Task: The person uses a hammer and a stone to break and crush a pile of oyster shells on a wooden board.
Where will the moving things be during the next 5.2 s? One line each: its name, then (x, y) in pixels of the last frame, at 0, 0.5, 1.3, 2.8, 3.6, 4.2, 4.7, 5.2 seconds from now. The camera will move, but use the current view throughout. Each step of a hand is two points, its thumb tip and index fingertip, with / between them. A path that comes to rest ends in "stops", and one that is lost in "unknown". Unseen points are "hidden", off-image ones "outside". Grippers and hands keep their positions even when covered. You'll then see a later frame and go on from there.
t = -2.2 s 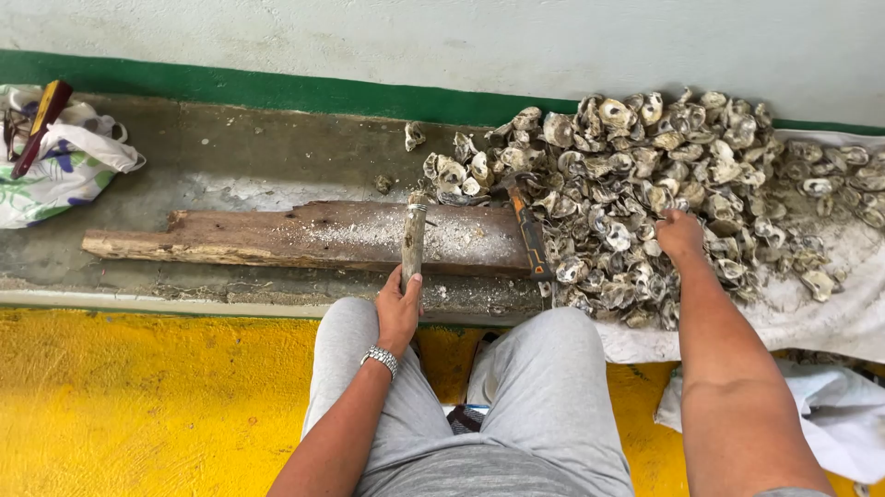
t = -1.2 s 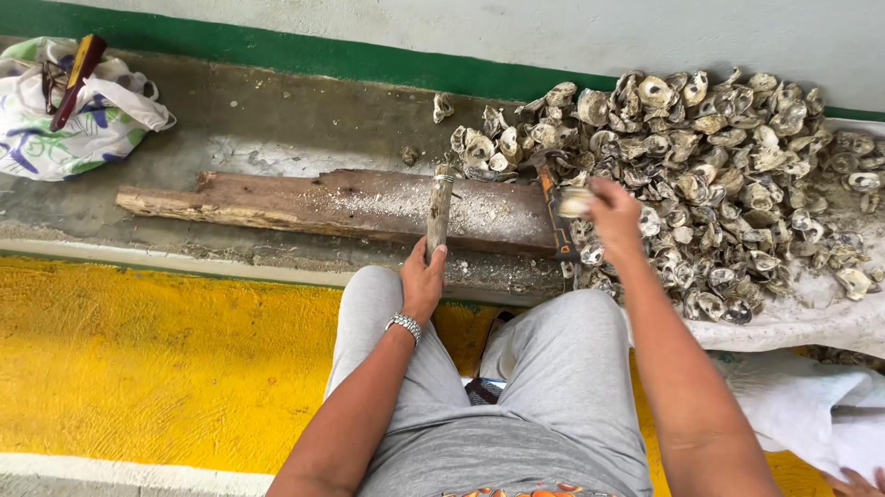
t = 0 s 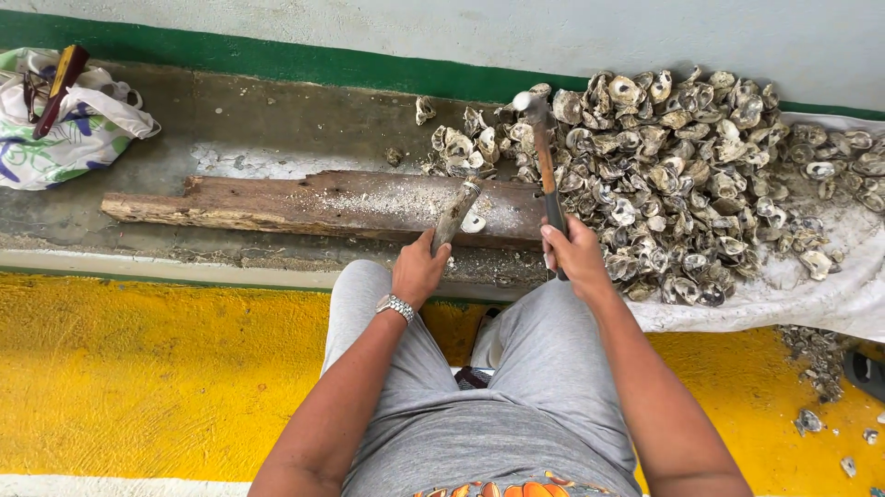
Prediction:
claw hammer with orange and black handle: (548, 179) (547, 213) (538, 191) (500, 210) (508, 210) (530, 192) (535, 199) (535, 199)
wooden stick punch tool: (455, 215) (453, 216) (457, 216) (448, 215) (454, 214) (451, 211) (445, 205) (441, 200)
white oyster shell: (473, 221) (473, 221) (473, 221) (473, 221) (473, 221) (473, 221) (505, 195) (662, 337)
right hand: (544, 228)/(542, 229) (554, 274)/(565, 240) (540, 244)/(547, 215) (530, 257)/(529, 217) (532, 259)/(538, 221) (520, 200)/(541, 184) (499, 199)/(498, 204) (660, 340)/(657, 337)

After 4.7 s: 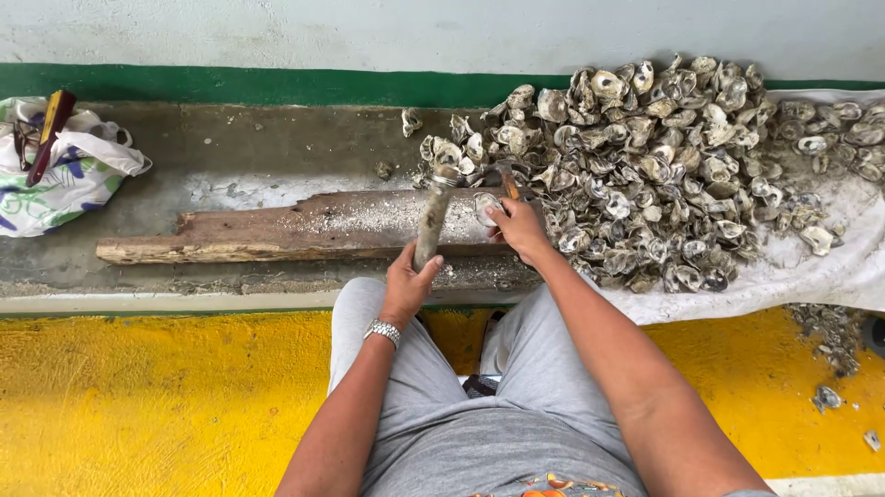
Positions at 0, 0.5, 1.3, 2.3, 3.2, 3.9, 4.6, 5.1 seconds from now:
claw hammer with orange and black handle: (516, 197) (516, 197) (516, 197) (516, 197) (538, 174) (513, 203) (524, 206) (523, 211)
wooden stick punch tool: (433, 220) (428, 215) (429, 216) (425, 216) (447, 222) (449, 224) (454, 222) (467, 237)
white oyster shell: (487, 208) (663, 333) hidden hidden hidden hidden hidden hidden
white oyster shell: hidden hidden (692, 276) (469, 204) (482, 208) (482, 208) (482, 208) (517, 218)
left hand: (441, 257)/(430, 240) (438, 253)/(429, 243) (439, 255)/(429, 242) (436, 250)/(423, 237) (448, 256)/(429, 239) (448, 258)/(430, 242) (451, 261)/(438, 241) (461, 275)/(452, 248)
right hand: (486, 208)/(487, 213) (664, 335)/(660, 331) (683, 296)/(676, 286) (475, 217)/(464, 211) (527, 227)/(535, 210) (527, 264)/(530, 232) (517, 221)/(520, 221) (522, 215)/(525, 211)

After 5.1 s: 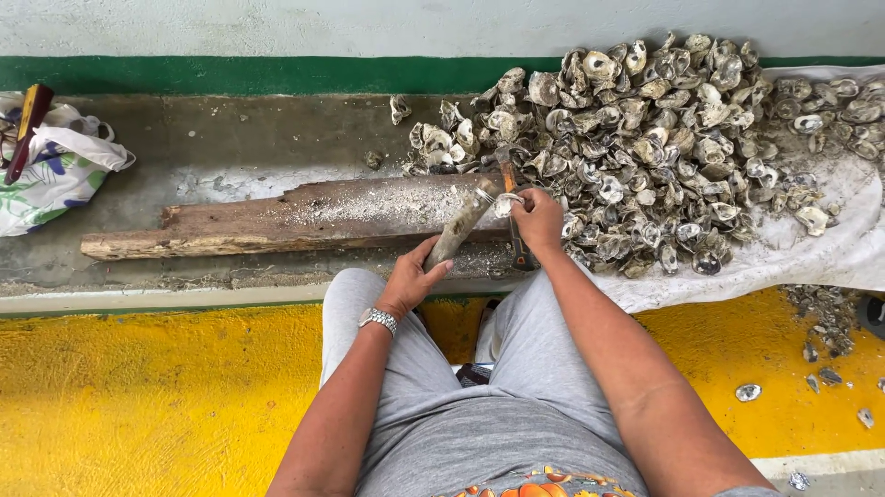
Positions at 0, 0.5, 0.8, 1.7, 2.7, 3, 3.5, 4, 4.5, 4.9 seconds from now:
claw hammer with orange and black handle: (513, 196) (513, 196) (513, 196) (513, 196) (513, 196) (513, 196) (511, 191) (510, 187) (510, 171) (508, 188)
wooden stick punch tool: (459, 226) (411, 201) (414, 200) (417, 204) (425, 209) (427, 212) (439, 216) stops
white oyster shell: (506, 204) (624, 255) (687, 396) hidden hidden hidden hidden hidden hidden hidden
dark gray and white oyster shell: hidden hidden hidden (711, 254) (544, 192) (461, 205) stops
left hand: (453, 264)/(444, 237) (422, 235)/(416, 224) (423, 235)/(418, 224) (426, 240)/(417, 225) (433, 242)/(418, 226) (433, 243)/(420, 228) (438, 251)/(420, 234) stops
right hand: (515, 203)/(518, 199) (629, 267)/(628, 260) (698, 399)/(696, 400) (685, 270)/(706, 263) (553, 206)/(552, 181) (476, 211)/(467, 187) (509, 226)/(520, 225) (522, 240)/(533, 215) (526, 239)/(545, 191) (516, 229)/(521, 212)

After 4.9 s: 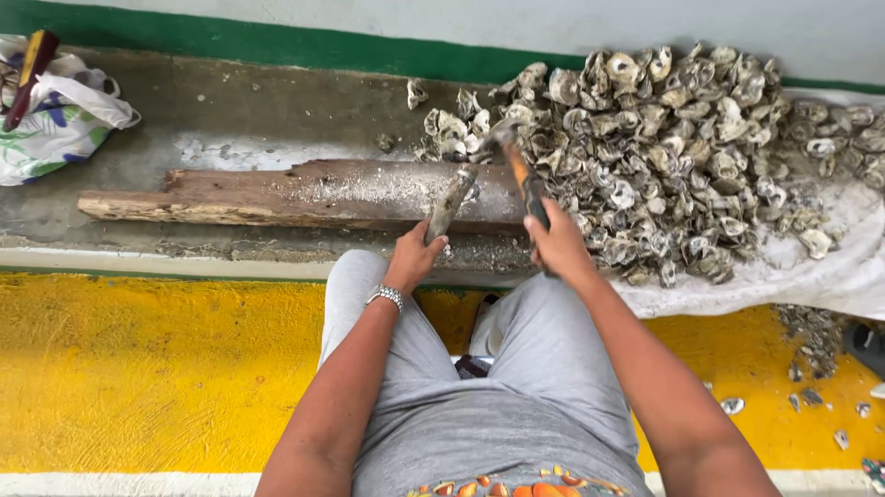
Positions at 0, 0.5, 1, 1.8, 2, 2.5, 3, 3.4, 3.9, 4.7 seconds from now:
claw hammer with orange and black handle: (524, 179) (523, 181) (532, 187) (532, 187) (532, 187) (532, 187) (532, 187) (532, 187) (525, 181) (501, 195)
wooden stick punch tool: (449, 203) (447, 204) (429, 193) (436, 190) (434, 191) (434, 192) (432, 189) (432, 192) (439, 203) (439, 201)
dark gray and white oyster shell: (470, 193) (470, 193) (512, 194) hidden hidden hidden hidden hidden hidden hidden
pale oyster shell: hidden hidden hidden hidden hidden (666, 272) (627, 197) (469, 186) stops
right hand: (525, 222)/(531, 206) (508, 195)/(524, 177) (512, 202)/(513, 194) (715, 323)/(714, 322) (679, 281)/(676, 272) (655, 274)/(679, 265) (631, 206)/(636, 195) (475, 197)/(475, 171) (521, 213)/(532, 215) (520, 248)/(525, 222)

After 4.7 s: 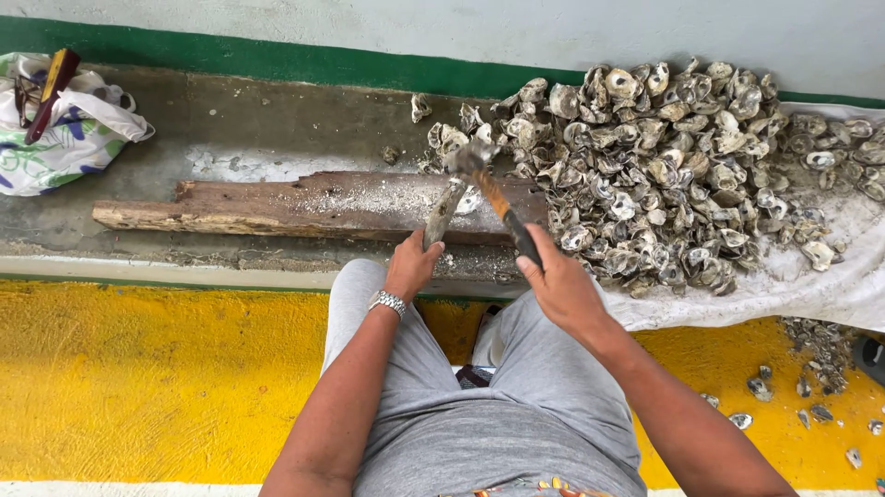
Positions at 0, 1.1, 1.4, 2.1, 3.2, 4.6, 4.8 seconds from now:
claw hammer with orange and black handle: (501, 206) (516, 186) (532, 190) stops
pale oyster shell: (467, 202) (467, 202) (488, 195) (521, 197) (557, 188) hidden hidden
right hand: (521, 258)/(527, 233) (508, 211)/(521, 205) (483, 199)/(481, 201) (519, 207)/(518, 201) (552, 200)/(551, 182) (673, 283)/(685, 282) (665, 251)/(678, 241)

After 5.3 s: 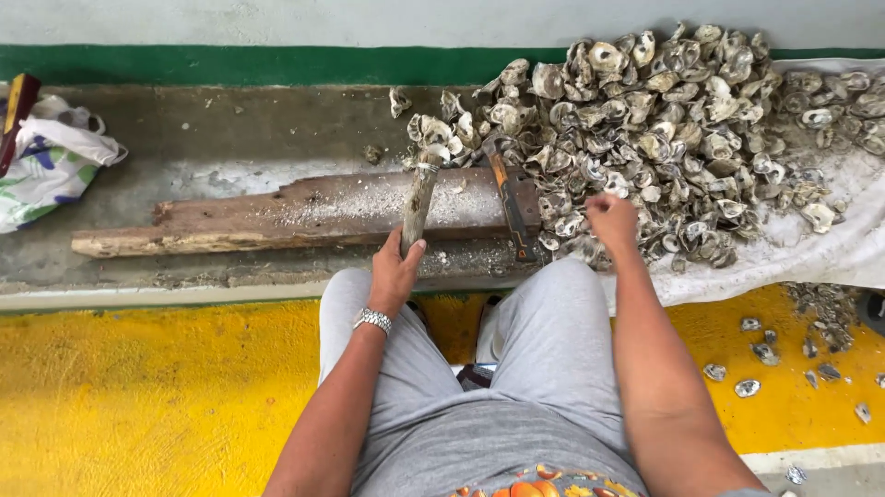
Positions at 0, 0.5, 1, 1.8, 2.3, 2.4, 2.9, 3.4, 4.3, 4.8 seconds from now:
claw hammer with orange and black handle: (507, 195) (507, 195) (507, 195) (498, 188) (501, 167) (497, 170) (480, 163) (474, 173) (517, 177) (513, 188)
wooden stick punch tool: (418, 204) (419, 203) (418, 203) (425, 207) (424, 205) (424, 203) (429, 204) (428, 202) (421, 210) (445, 221)
gray-beige oyster shell: hidden (570, 225) (509, 194) (448, 198) (448, 198) (448, 198) (448, 198) (448, 198) (448, 198) (471, 197)
left hand: (421, 241)/(409, 225) (420, 242)/(406, 226) (420, 240)/(406, 225) (422, 240)/(408, 229) (421, 234)/(405, 228) (421, 234)/(404, 228) (424, 234)/(412, 233) (421, 234)/(408, 239) (419, 238)/(415, 241) (437, 255)/(424, 235)
right hand: (591, 210)/(587, 199) (570, 235)/(571, 223) (519, 195)/(516, 192) (497, 215)/(512, 214) (514, 220)/(526, 195) (515, 225)/(527, 197) (512, 235)/(516, 188) (502, 243)/(500, 197) (511, 218)/(526, 181) (469, 206)/(479, 178)

